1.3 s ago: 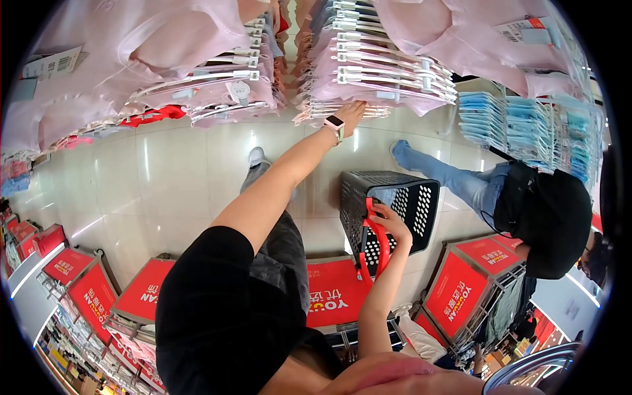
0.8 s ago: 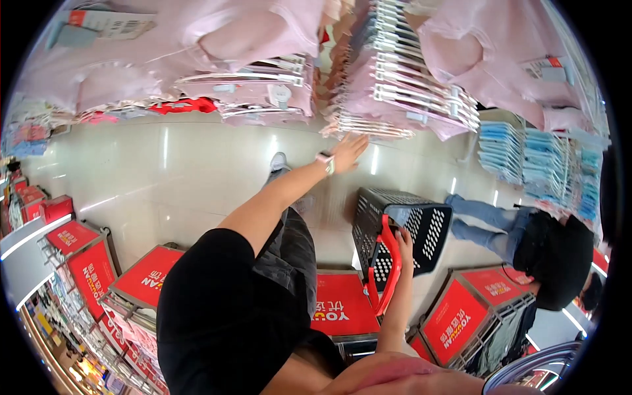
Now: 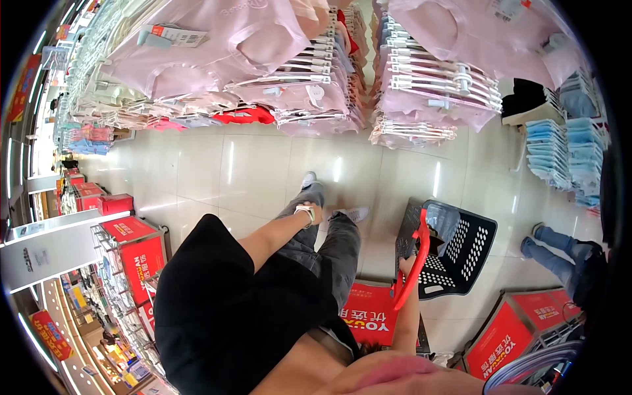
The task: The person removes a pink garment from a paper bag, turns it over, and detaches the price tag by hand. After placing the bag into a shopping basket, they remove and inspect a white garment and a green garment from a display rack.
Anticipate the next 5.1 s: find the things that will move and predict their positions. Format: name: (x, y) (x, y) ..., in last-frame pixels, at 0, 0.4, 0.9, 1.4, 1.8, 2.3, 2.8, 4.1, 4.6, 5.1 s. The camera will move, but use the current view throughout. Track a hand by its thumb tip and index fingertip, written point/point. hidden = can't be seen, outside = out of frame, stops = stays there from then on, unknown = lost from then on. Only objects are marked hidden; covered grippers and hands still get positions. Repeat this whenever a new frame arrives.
black shopping basket with red handle: (444, 251) (430, 245) (407, 239) (396, 235) stops
white underwear on a hanger: hidden hidden (220, 101) (220, 101) (206, 104) (219, 125) (207, 106) (200, 104) stops
pale green underwear on a hanger: hidden (114, 90) (114, 90) (114, 90) (114, 90) (114, 90) (114, 90) (114, 101) (108, 108) (113, 106)
left hand: (322, 217)/(313, 209) (322, 202)/(316, 198) (260, 220)/(257, 217) (189, 107)/(188, 103) (194, 110)/(189, 106) (198, 111)/(193, 114) (173, 114)/(170, 105) (105, 134)/(111, 128) (99, 145)/(100, 137) (101, 139)/(102, 131)
right hand: (398, 255)/(406, 249) (383, 236)/(394, 229) (378, 223)/(389, 221) (371, 223)/(382, 220) stops

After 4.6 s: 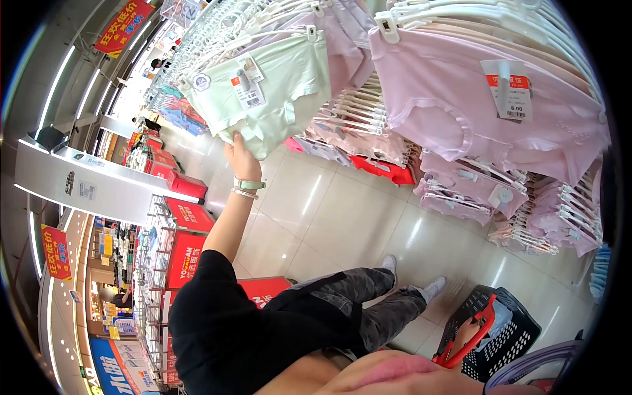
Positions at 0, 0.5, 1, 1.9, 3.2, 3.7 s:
black shopping basket with red handle: (490, 333) (491, 332) (491, 334) (496, 336) (462, 322) (461, 325)
pale green underwear on a hanger: (265, 94) (269, 95) (284, 66) stops
left hand: (235, 133)/(237, 124) (241, 129)/(245, 118) (299, 101)/(294, 86) (322, 82)/(320, 76) (315, 302)/(323, 314) (324, 305)/(328, 319)

